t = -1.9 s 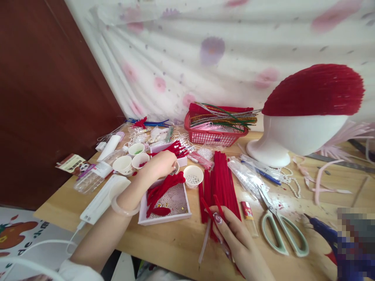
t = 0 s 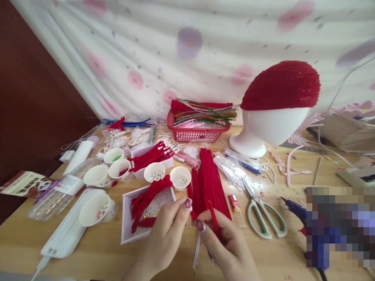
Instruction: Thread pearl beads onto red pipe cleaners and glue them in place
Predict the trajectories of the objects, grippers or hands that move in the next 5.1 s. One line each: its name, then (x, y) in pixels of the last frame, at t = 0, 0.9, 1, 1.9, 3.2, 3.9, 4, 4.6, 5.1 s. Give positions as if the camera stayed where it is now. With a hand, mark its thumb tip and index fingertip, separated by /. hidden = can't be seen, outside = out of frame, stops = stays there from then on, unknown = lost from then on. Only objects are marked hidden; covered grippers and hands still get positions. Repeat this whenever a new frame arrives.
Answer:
folded red pipe cleaner: (215, 222) (199, 247) (199, 246) (202, 244) (208, 252) (222, 217) (225, 217) (231, 213) (229, 225)
large pearl bead: (189, 202) (186, 228) (187, 227) (188, 220) hidden (214, 204) (217, 205) (221, 202) (208, 207)
large pearl bead: hidden (188, 209) (188, 209) (190, 210) hidden (219, 204) (222, 206) (227, 202) (226, 210)
left hand: (192, 198)/(185, 223) (189, 200)/(190, 209) (191, 200)/(190, 206) (193, 199)/(191, 208) (207, 212)/(205, 211) (189, 174)/(191, 177) (194, 173)/(191, 171) (197, 172)/(193, 174) (209, 195)/(200, 190)
right hand: (197, 217)/(194, 233) (196, 232)/(191, 264) (197, 232)/(192, 264) (198, 226)/(192, 254) (203, 227)/(194, 252) (223, 217)/(207, 224) (226, 217)/(209, 224) (232, 212)/(212, 218) (218, 218)/(203, 233)

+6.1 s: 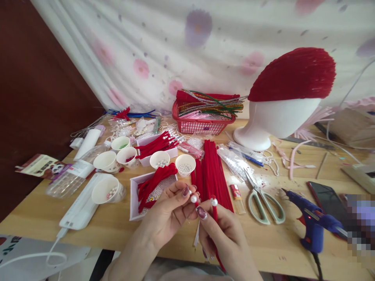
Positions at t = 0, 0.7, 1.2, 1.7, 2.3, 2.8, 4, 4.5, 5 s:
folded red pipe cleaner: (215, 222) (216, 222) (215, 222) (202, 215) (203, 224) (203, 225) (207, 231) (209, 232) (208, 238)
large pearl bead: (193, 198) (194, 208) (194, 211) (196, 205) (191, 207) (191, 207) (192, 213) stops
large pearl bead: (214, 202) (211, 209) (209, 211) (203, 206) (195, 202) (195, 201) (198, 202) stops
left hand: (194, 192)/(186, 190) (196, 208)/(185, 201) (198, 212)/(189, 206) (190, 184)/(187, 178) (195, 188)/(192, 197) (196, 190)/(193, 197) (201, 196)/(198, 199) (202, 194)/(205, 196) (201, 195)/(204, 197)
right hand: (200, 208)/(197, 227) (198, 216)/(186, 231) (193, 217)/(187, 234) (204, 205)/(195, 217) (203, 206)/(198, 222) (201, 207)/(199, 222) (204, 209)/(201, 222) (205, 206)/(202, 221) (205, 205)/(201, 219)

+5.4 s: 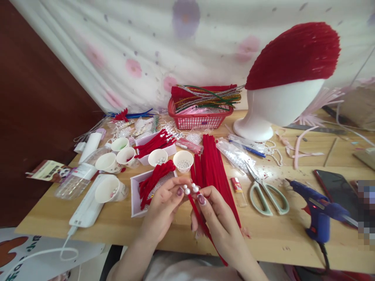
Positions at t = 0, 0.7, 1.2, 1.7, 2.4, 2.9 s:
folded red pipe cleaner: (199, 218) (193, 217) (193, 217) (192, 223) (195, 222) (200, 230)
large pearl bead: (196, 189) (192, 193) (193, 193) (190, 188) (195, 198) (197, 194)
left hand: (186, 185)/(190, 182) (187, 191)/(187, 188) (188, 191)/(189, 186) (186, 190)/(185, 182) (189, 196)/(192, 190) (199, 197)/(205, 185)
right hand: (198, 197)/(194, 206) (187, 199)/(188, 214) (188, 197)/(189, 212) (185, 194)/(184, 208) (189, 202)/(190, 219) (191, 201)/(188, 214)

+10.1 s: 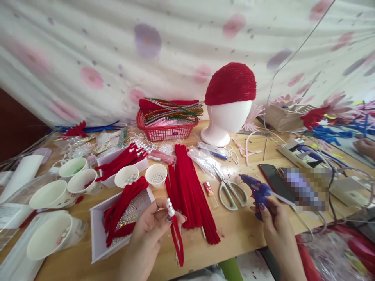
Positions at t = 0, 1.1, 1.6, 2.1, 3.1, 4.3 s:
folded red pipe cleaner: (177, 238) (184, 227) (191, 219) (174, 222) (163, 230) (165, 237)
large pearl bead: hidden (173, 216) (182, 212) (158, 216) (142, 225) (140, 236)
large pearl bead: (171, 212) (183, 211) (190, 207) (173, 210) (160, 213) (159, 219)
small pearl bead: hidden (171, 212) (180, 208) (155, 213) (138, 220) (136, 232)
small pearl bead: (169, 205) (182, 207) (189, 203) (172, 206) (159, 209) (158, 215)
left hand: (177, 212)/(171, 211) (150, 209)/(151, 210) (143, 202)/(146, 203) (142, 197)/(134, 217) (127, 205)/(131, 220) (125, 211)/(132, 237)
right hand: (257, 203)/(257, 197) (182, 226)/(178, 229) (187, 219)/(186, 224) (160, 219)/(162, 231) (142, 228)/(151, 242) (142, 239)/(150, 250)

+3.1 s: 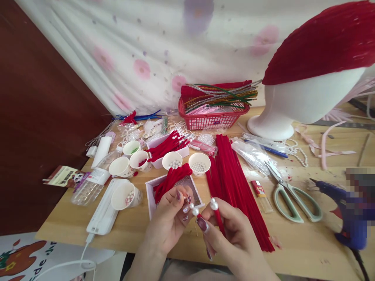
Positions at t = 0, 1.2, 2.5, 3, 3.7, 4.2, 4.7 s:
folded red pipe cleaner: (220, 223) (222, 232) (223, 233) (227, 232) (227, 222) (232, 219) (248, 245)
large pearl bead: (196, 212) (195, 221) (196, 222) (200, 219) (204, 209) (246, 219) (267, 258)
large pearl bead: (214, 205) (214, 211) (215, 211) (219, 209) (222, 203) (215, 214) (222, 231)
small pearl bead: (192, 206) (191, 216) (192, 219) (196, 214) (202, 205) (252, 220) (277, 267)
small pearl bead: (213, 201) (212, 206) (213, 205) (217, 204) (220, 198) hidden hidden
left hand: (185, 189)/(183, 204) (180, 194)/(185, 219) (188, 204)/(188, 225) (192, 200)/(194, 217) (200, 196)/(202, 202) (225, 227)/(222, 199) (227, 235)/(242, 214)
right hand: (200, 216)/(204, 230) (199, 225)/(206, 238) (197, 230)/(207, 239) (205, 221)/(209, 234) (210, 213)/(209, 223) (214, 214)/(211, 219) (214, 222)/(209, 228)

